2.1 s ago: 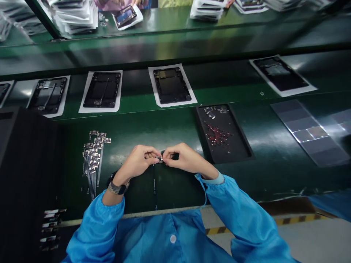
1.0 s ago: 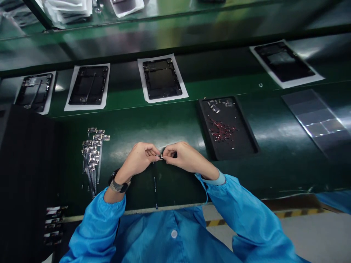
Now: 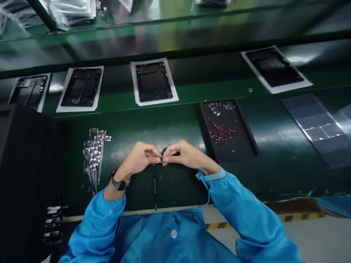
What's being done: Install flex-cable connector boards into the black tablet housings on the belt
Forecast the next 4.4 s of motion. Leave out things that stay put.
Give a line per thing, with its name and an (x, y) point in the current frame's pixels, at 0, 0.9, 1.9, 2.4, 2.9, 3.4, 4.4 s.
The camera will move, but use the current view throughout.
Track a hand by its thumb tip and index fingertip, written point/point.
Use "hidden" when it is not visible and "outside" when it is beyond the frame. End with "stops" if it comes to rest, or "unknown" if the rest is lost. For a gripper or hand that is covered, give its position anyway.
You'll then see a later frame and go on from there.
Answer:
black tablet housing on white sheet: (154, 82) (140, 84) (160, 151) (159, 150) (159, 147) stops
flex cable with connector board: (157, 162) (128, 124) (155, 134) (161, 141) (170, 155) (171, 156) (172, 161)
left hand: (161, 160)/(161, 159) (114, 125)/(111, 122) (152, 144)/(144, 139) (161, 148)/(153, 143) (168, 162)/(165, 156) (171, 163)/(167, 158) (171, 166)/(169, 163)
right hand: (162, 161)/(162, 162) (158, 88)/(164, 88) (181, 162)/(183, 163) (179, 168)/(176, 171) (174, 164)/(171, 166) (174, 163)/(172, 167) (173, 167)/(172, 172)

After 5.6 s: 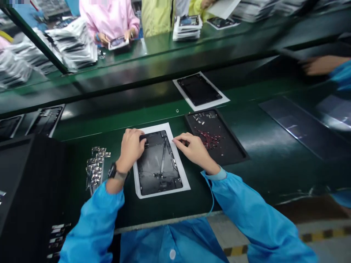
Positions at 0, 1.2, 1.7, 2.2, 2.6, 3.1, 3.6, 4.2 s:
black tablet housing on white sheet: (158, 162) (110, 111) stops
black tablet housing on white sheet: (200, 90) (200, 90) (196, 89) (178, 91) (163, 170) stops
left hand: (145, 142)/(145, 138) (167, 93)/(163, 95) (186, 88)/(180, 87) (161, 82)/(161, 86) (145, 170)/(141, 169) (88, 186)/(89, 183) (85, 192)/(89, 183) (86, 173)/(85, 168)
right hand: (174, 143)/(172, 147) (214, 124)/(209, 130) (218, 124)/(211, 128) (204, 133)/(200, 131) (197, 129)/(197, 130) (207, 123)/(207, 123) (202, 124)/(205, 122) (195, 130)/(196, 128)

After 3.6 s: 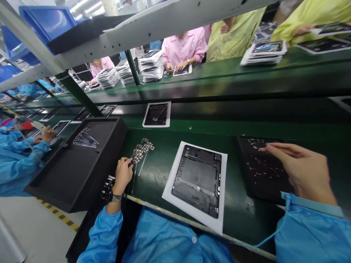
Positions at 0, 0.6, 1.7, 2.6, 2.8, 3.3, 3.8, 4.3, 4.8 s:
flex cable with connector board: hidden (136, 153) (181, 161) (197, 170) (197, 171) (198, 172) (163, 155) (138, 172) (144, 171)
left hand: (130, 164)/(134, 160) (134, 152)/(135, 149) (182, 162)/(182, 158) (198, 168)/(198, 167) (198, 170)/(198, 168) (200, 171)/(198, 169) (163, 152)/(159, 150) (139, 167)/(134, 166) (145, 169)/(141, 168)
right hand: (262, 147)/(266, 145) (250, 150)/(252, 150) (207, 163)/(207, 165) (200, 172)/(200, 175) (200, 173)/(200, 176) (200, 174)/(199, 175) (220, 197)/(222, 202) (219, 203)/(215, 198) (218, 199)/(221, 203)

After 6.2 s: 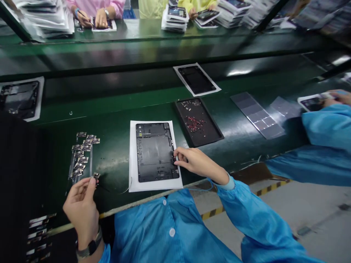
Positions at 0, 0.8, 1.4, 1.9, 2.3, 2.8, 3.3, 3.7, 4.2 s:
flex cable with connector board: (96, 180) (94, 181) (97, 178) (97, 179) (94, 183) (139, 162) (164, 161) (173, 162) (175, 164)
left hand: (96, 178)/(91, 178) (94, 178)/(87, 179) (96, 176)/(91, 177) (96, 176)/(90, 177) (93, 180)/(87, 180) (137, 164)/(132, 163) (164, 163)/(160, 159) (172, 165)/(168, 163) (175, 168)/(170, 165)
right hand: (175, 163)/(174, 159) (172, 158)/(173, 159) (173, 160)/(173, 163) (171, 157)/(170, 158) (173, 163)/(170, 167) (176, 168)/(170, 168) (174, 165)/(172, 169) (173, 168)/(174, 173) (173, 170)/(175, 174)

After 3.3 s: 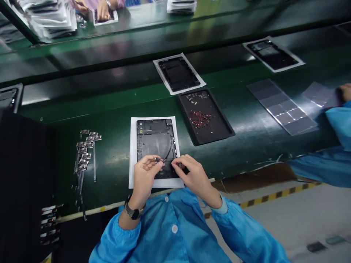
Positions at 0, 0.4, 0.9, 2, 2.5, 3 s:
flex cable with connector board: (163, 159) (173, 160) (175, 163) (173, 164) (174, 164) (162, 167)
left hand: (164, 161)/(160, 157) (172, 163)/(169, 161) (175, 166)/(170, 163) (173, 167)/(168, 163) (175, 168)/(169, 164) (156, 168)/(157, 170)
right hand: (174, 163)/(172, 167) (173, 166)/(174, 171) (174, 168)/(176, 173) (173, 167)/(175, 172) (174, 167)/(177, 171) (186, 145)/(181, 146)

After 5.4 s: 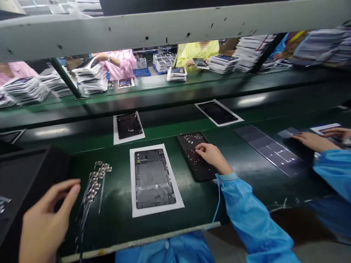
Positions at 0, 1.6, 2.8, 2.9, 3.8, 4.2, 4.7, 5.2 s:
flex cable with connector board: hidden (124, 194) (152, 177) (152, 176) (150, 178) stops
left hand: (79, 184)/(79, 180) (121, 196)/(119, 191) (153, 174)/(156, 176) (153, 174)/(155, 176) (151, 174)/(153, 178) (148, 172)/(147, 170) (148, 173)/(147, 170) (148, 175)/(149, 172)
right hand: (196, 151)/(194, 151) (179, 148)/(182, 150) (154, 160)/(157, 163) (154, 160)/(157, 162) (152, 172)/(150, 175) (154, 173)/(154, 176) (153, 174)/(154, 177) (153, 176)/(154, 180)

